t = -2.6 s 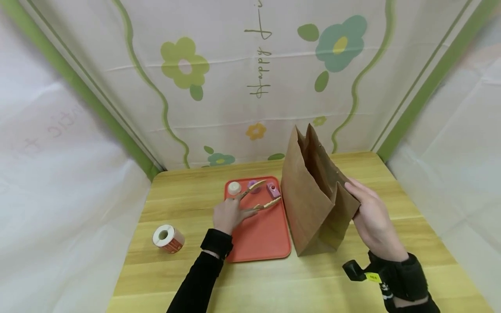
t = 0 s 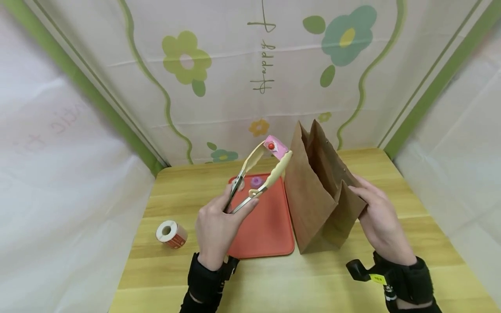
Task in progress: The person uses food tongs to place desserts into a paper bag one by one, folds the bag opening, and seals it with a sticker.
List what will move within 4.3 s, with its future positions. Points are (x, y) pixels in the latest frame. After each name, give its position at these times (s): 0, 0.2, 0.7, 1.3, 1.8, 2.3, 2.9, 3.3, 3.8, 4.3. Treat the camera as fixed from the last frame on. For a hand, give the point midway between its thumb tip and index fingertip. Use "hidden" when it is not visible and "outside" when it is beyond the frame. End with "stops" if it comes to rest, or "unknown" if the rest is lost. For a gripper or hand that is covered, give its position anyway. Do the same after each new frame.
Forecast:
metal tongs with cream tips: (252, 183) (256, 178) (287, 175) (289, 181) (289, 181) (289, 181) (288, 181) (265, 173) (241, 184) (245, 192)
pink cake slice with red topping: (276, 148) (286, 140) (326, 140) (328, 146) (327, 148) (324, 153) hidden hidden hidden hidden
left hand: (247, 199) (254, 195) (282, 191) (286, 191) (285, 191) (285, 190) (284, 192) (265, 189) (241, 193) (245, 198)
right hand: (348, 177) (350, 176) (360, 175) (361, 176) (360, 177) stops

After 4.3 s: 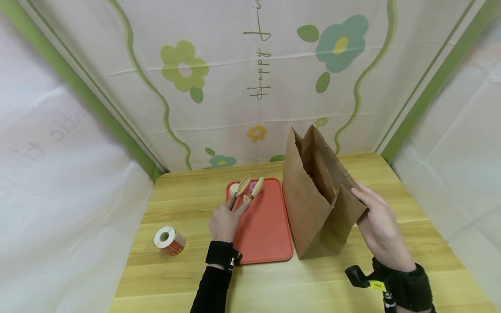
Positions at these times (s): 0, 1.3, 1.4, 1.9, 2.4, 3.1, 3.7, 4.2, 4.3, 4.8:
metal tongs with cream tips: (242, 197) (244, 201) (243, 201) (240, 196) (240, 189) (244, 183) (249, 177) (263, 178) (266, 179) (282, 184)
purple donut: (254, 187) (254, 187) (253, 187) (252, 179) (256, 168) (264, 153) (276, 144) (297, 145) (300, 146) (320, 158)
left hand: (242, 203) (243, 206) (242, 206) (240, 200) (240, 196) (244, 193) (249, 191) (260, 190) (264, 191) (281, 194)

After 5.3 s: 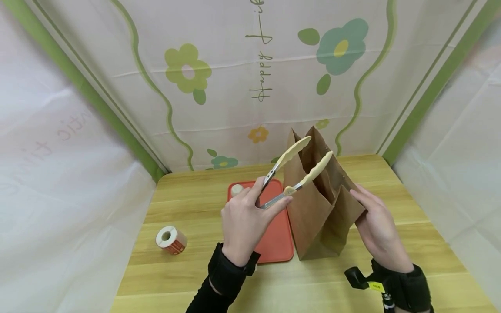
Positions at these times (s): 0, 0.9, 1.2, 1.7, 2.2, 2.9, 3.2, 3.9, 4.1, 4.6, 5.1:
metal tongs with cream tips: (281, 183) (228, 186) (224, 193) (225, 203) (227, 203) (222, 192) (224, 184) (246, 170) (259, 171) (278, 176) (281, 178)
round white dessert: (236, 190) (236, 190) (236, 190) (236, 190) (237, 190) (234, 174) (238, 159) (273, 135) (289, 136) (312, 148) (316, 152)
left hand: (279, 193) (227, 200) (222, 209) (222, 216) (224, 213) (220, 200) (221, 192) (246, 186) (257, 186) (276, 189) (279, 191)

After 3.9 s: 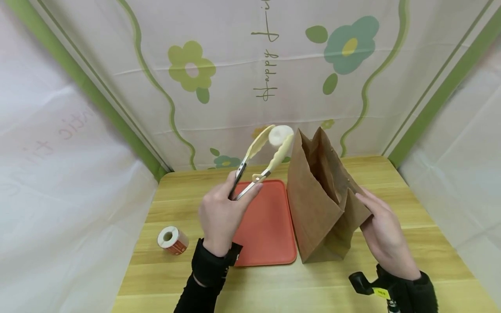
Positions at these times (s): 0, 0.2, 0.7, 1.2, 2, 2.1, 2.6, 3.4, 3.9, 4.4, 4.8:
metal tongs with cream tips: (251, 172) (265, 173) (284, 179) (288, 181) (287, 182) (288, 182) (274, 179) (246, 201) (251, 212) (247, 213) (236, 211)
round white dessert: (281, 136) (298, 138) (322, 151) (326, 155) (324, 163) hidden hidden hidden hidden hidden hidden
left hand: (251, 188) (263, 189) (282, 192) (285, 194) (285, 193) (285, 193) (273, 190) (242, 209) (247, 218) (243, 221) (231, 218)

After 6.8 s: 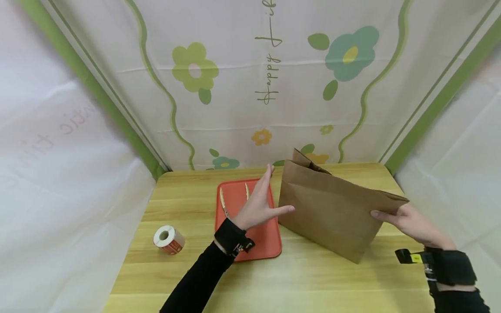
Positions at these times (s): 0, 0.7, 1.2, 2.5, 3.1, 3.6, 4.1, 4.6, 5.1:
brown paper bag: (333, 208) (338, 214) (335, 220) (329, 225) (328, 227) (329, 225) (325, 228) (324, 231) (329, 227)
left hand: (282, 186) (301, 188) (306, 206) (306, 212) (305, 212) (298, 210) (296, 219) (302, 218) (288, 210)
right hand: (374, 210) (384, 196) (394, 197) (349, 208) (343, 210) (353, 208) (351, 213) (332, 218) (367, 215)

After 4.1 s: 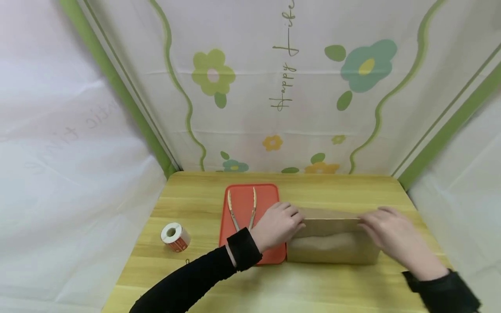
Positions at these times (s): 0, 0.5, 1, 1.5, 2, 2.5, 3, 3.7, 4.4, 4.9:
brown paper bag: (333, 237) (331, 241) (337, 237) (337, 239) (333, 235) (332, 239) (331, 229) (328, 226) (333, 226) (334, 226)
left hand: (304, 227) (309, 226) (296, 217) (316, 221) (299, 220) (321, 222) (291, 207) (224, 211) (173, 239) (173, 244)
right hand: (360, 224) (341, 228) (376, 227) (351, 226) (387, 226) (344, 222) (380, 215) (362, 215) (364, 221) (362, 222)

